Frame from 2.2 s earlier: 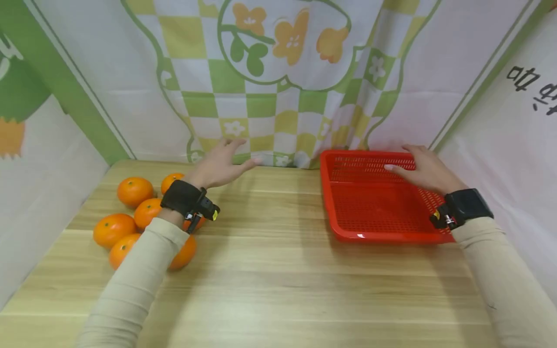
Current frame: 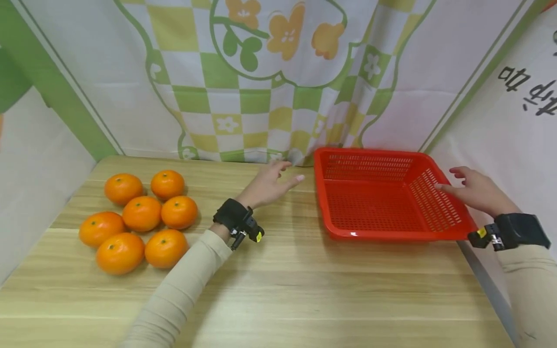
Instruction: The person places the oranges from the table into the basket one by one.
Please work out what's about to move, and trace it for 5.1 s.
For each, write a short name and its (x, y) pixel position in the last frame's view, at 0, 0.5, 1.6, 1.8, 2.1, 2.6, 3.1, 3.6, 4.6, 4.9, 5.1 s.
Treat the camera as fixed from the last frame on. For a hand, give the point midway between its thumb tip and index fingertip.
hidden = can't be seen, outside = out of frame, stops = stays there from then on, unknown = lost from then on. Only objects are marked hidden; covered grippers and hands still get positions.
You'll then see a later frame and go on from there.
red plastic basket: (387, 196) (387, 196) (387, 196) (389, 196) (389, 195) (389, 195) (387, 195) (383, 195) (373, 195) (370, 195) (369, 195)
left hand: (289, 171) (298, 167) (313, 172) (321, 175) (326, 180) (322, 184) (320, 184) (315, 183) (305, 182) (302, 182) (300, 182)
right hand: (429, 180) (436, 191) (429, 201) (429, 202) (427, 203) (430, 205) (428, 207) (425, 208) (414, 207) (411, 207) (409, 208)

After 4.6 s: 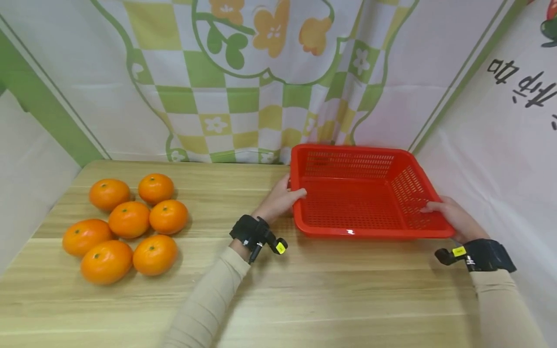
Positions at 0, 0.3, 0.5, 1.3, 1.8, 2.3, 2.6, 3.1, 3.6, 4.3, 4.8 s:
red plastic basket: (366, 192) (363, 193) (362, 192) (352, 192) (345, 192) (339, 192) (334, 191) (325, 190) (316, 190) (303, 189) (296, 190)
left hand: (297, 182) (294, 181) (292, 181) (282, 181) (275, 183) (268, 184) (264, 184) (257, 183) (248, 184) (236, 186) (228, 187)
right hand: (407, 203) (404, 203) (403, 204) (394, 201) (388, 201) (381, 201) (377, 200) (370, 200) (362, 200) (349, 198) (344, 199)

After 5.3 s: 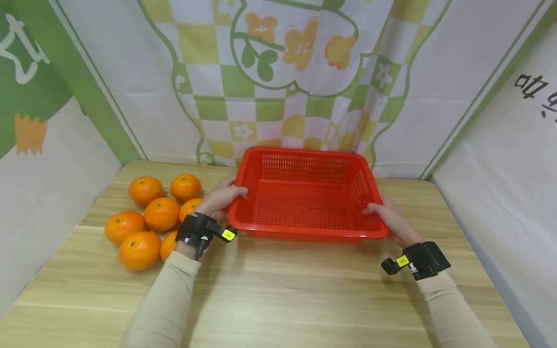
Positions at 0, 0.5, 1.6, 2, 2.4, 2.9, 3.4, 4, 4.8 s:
left hand: (243, 187) (238, 186) (231, 170) (217, 183) (193, 198) (188, 230) (185, 243) (194, 245) (204, 256)

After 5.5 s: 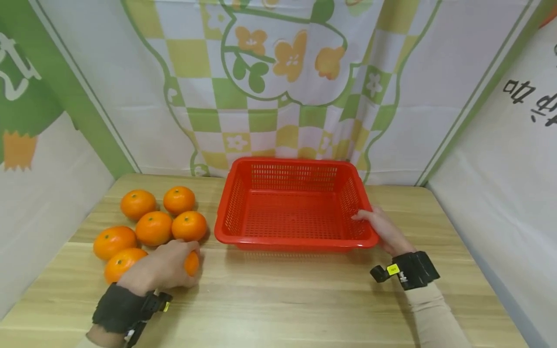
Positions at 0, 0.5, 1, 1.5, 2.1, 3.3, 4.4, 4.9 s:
orange: (180, 262) (190, 263) (203, 261) (215, 249) (238, 231) (274, 196) (302, 194) (314, 196)
left hand: (194, 268) (203, 269) (215, 264) (227, 251) (247, 237) (279, 205) (305, 203) (316, 203)

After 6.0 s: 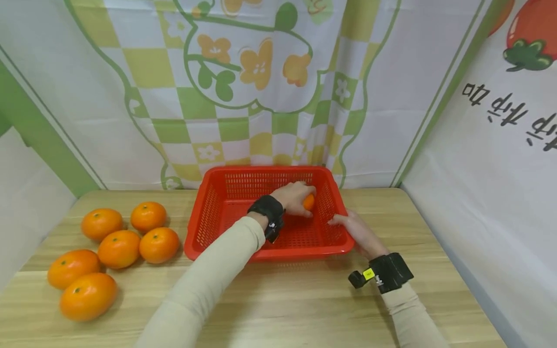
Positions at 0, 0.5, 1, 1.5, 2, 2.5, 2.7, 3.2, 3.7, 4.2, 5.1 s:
left hand: (306, 205) (307, 205) (307, 205) (309, 204) (312, 197) (306, 179) (304, 177) (299, 177) (281, 166) (252, 173) (223, 177)

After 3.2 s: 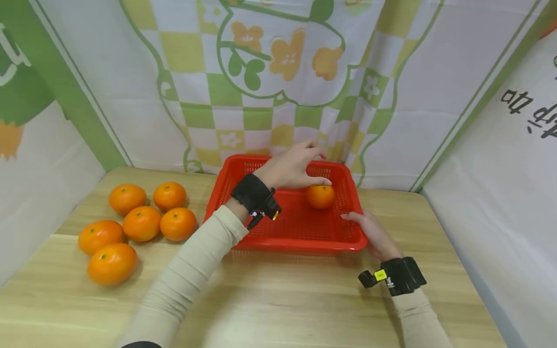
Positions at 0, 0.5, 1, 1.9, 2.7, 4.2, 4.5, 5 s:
left hand: (319, 173) (303, 160) (274, 165) (245, 166) (206, 172) (196, 218) (196, 226) (200, 229)

